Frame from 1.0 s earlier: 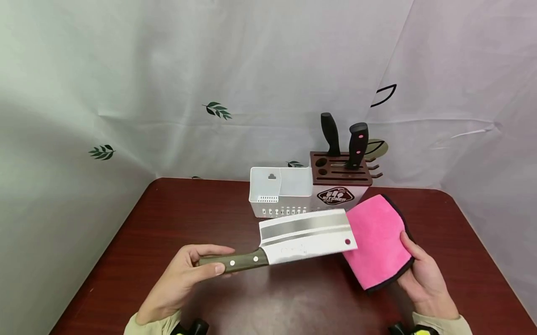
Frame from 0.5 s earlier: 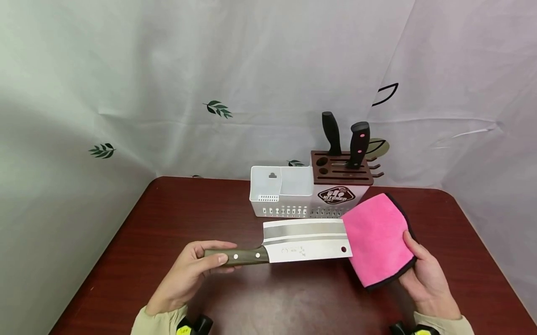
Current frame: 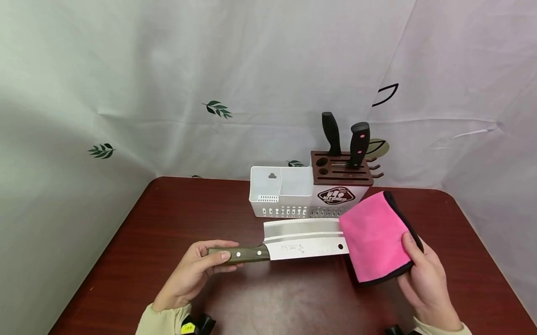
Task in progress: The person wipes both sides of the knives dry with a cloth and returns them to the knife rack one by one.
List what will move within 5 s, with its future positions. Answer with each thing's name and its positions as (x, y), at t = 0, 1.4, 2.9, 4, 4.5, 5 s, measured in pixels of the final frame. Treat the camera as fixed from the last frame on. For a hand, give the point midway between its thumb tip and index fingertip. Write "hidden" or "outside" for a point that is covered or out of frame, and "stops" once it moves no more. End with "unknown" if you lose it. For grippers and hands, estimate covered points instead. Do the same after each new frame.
cleaver with olive wooden handle: (285, 245) (297, 248) (291, 258) stops
pink cloth with black trim: (378, 237) (355, 240) (323, 240) (312, 242) (312, 242) (318, 241)
left hand: (230, 255) (243, 260) (252, 262) stops
right hand: (399, 230) (341, 248) (303, 263) (294, 273) (293, 272) (301, 265)

